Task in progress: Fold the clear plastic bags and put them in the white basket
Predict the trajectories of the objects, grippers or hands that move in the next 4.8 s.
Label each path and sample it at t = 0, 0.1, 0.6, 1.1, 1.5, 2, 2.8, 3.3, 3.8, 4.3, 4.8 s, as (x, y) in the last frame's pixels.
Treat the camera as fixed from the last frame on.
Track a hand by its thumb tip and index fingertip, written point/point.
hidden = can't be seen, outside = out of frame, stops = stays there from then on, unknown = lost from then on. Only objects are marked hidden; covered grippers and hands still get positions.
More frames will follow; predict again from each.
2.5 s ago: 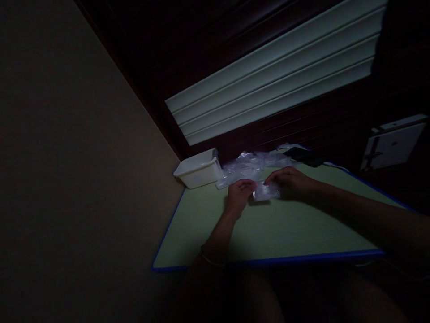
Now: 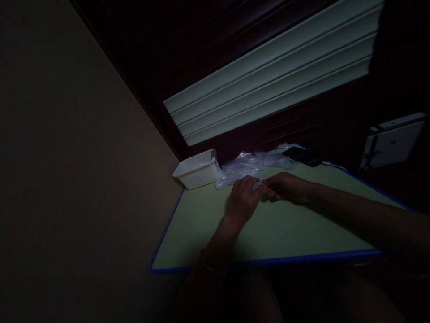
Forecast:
clear plastic bag: (260, 186) (261, 182) (259, 182) (261, 181) (261, 182) (263, 184) (264, 186) (261, 185) (262, 187) (268, 193) (253, 175)
left hand: (262, 192)/(265, 186) (263, 192)/(263, 182) (256, 181)/(258, 184) (258, 184)/(261, 188) (257, 183)/(257, 187) (257, 184)/(258, 186) (252, 184)/(256, 183) (258, 186)/(253, 178) (261, 189)/(259, 186) (266, 196)/(273, 207) (255, 182)/(263, 186)
right hand: (263, 182)/(264, 187) (264, 181)/(266, 184) (262, 175)/(266, 183) (264, 178)/(269, 184) (264, 181)/(268, 186) (265, 181)/(266, 185) (271, 178)/(267, 181) (265, 181)/(264, 181) (266, 180)/(267, 183) (267, 188)/(268, 190) (266, 180)/(255, 167)

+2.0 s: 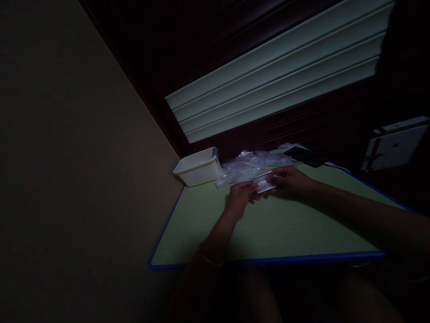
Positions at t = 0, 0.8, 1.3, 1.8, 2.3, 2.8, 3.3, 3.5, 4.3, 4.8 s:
clear plastic bag: (264, 183) (265, 185) (262, 184) (263, 187) (269, 193) (255, 174) (258, 177) (260, 179) (262, 178) (259, 175)
left hand: (258, 183)/(259, 185) (253, 183)/(256, 183) (259, 185)/(254, 177) (262, 188)/(260, 186) (267, 195)/(274, 206) (256, 180)/(264, 185) (262, 184)/(269, 187) stops
right hand: (266, 180)/(267, 184) (272, 177)/(268, 180) (266, 180)/(265, 181) (267, 179)/(268, 182) (268, 187)/(269, 189) (267, 179)/(256, 166) (266, 181)/(250, 177) (270, 175)/(253, 173) (281, 157)/(260, 157) (267, 183)/(251, 183)

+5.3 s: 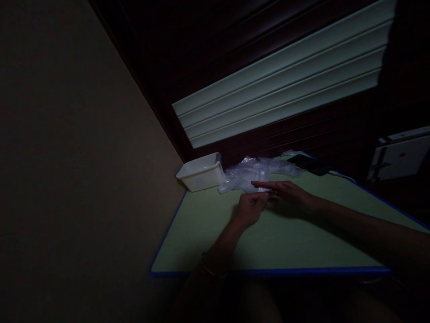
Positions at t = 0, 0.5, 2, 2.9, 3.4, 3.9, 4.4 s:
right hand: (274, 183)/(254, 185) (277, 178)/(258, 180) (273, 186)/(256, 187) (285, 161)/(271, 161) (267, 187)/(271, 198) (272, 180)/(263, 168) (269, 189)/(256, 191)

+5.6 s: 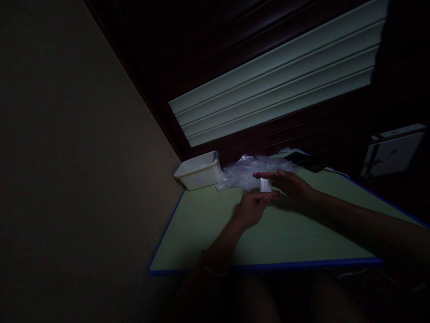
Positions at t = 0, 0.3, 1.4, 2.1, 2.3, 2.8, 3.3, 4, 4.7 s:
clear plastic bag: (265, 185) (266, 184) (271, 188) (266, 180) (266, 180) (274, 198) (267, 192) (264, 191) (264, 196)
left hand: (272, 194)/(278, 192) (273, 194)/(279, 193) (274, 198)/(279, 204) (265, 188)/(266, 188) (261, 186)/(263, 191) (267, 197)/(264, 199) (260, 187)/(261, 189) (260, 188)/(260, 189) (264, 189)/(261, 191)
right hand: (275, 169)/(258, 177) (278, 166)/(259, 175) (270, 187)/(275, 191) (269, 175)/(273, 179) (269, 176)/(271, 178) (268, 194)/(271, 198) (266, 187)/(269, 190) (266, 186)/(269, 189) (264, 189)/(267, 191)

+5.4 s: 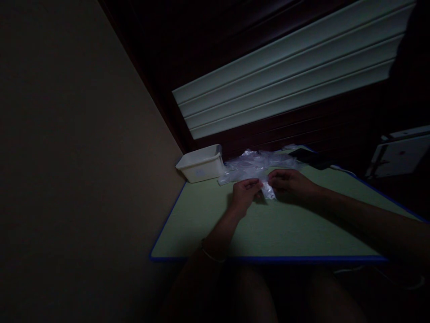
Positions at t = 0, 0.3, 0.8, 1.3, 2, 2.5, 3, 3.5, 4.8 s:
clear plastic bag: (267, 189) (269, 190) (270, 191) (266, 187) (265, 186) (268, 185) (264, 186) (265, 187) (258, 184)

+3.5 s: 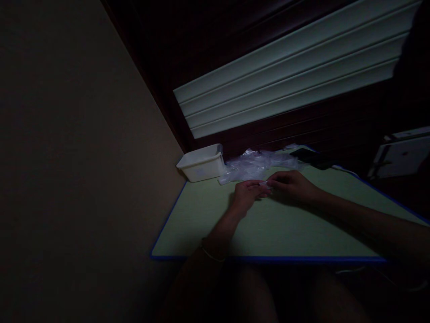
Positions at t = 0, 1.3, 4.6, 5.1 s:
left hand: (268, 185)/(265, 183) (258, 180)/(254, 180) unknown
right hand: (268, 183)/(267, 186) (267, 181)/(269, 187) (265, 186)/(268, 195) (274, 166)/(270, 171)

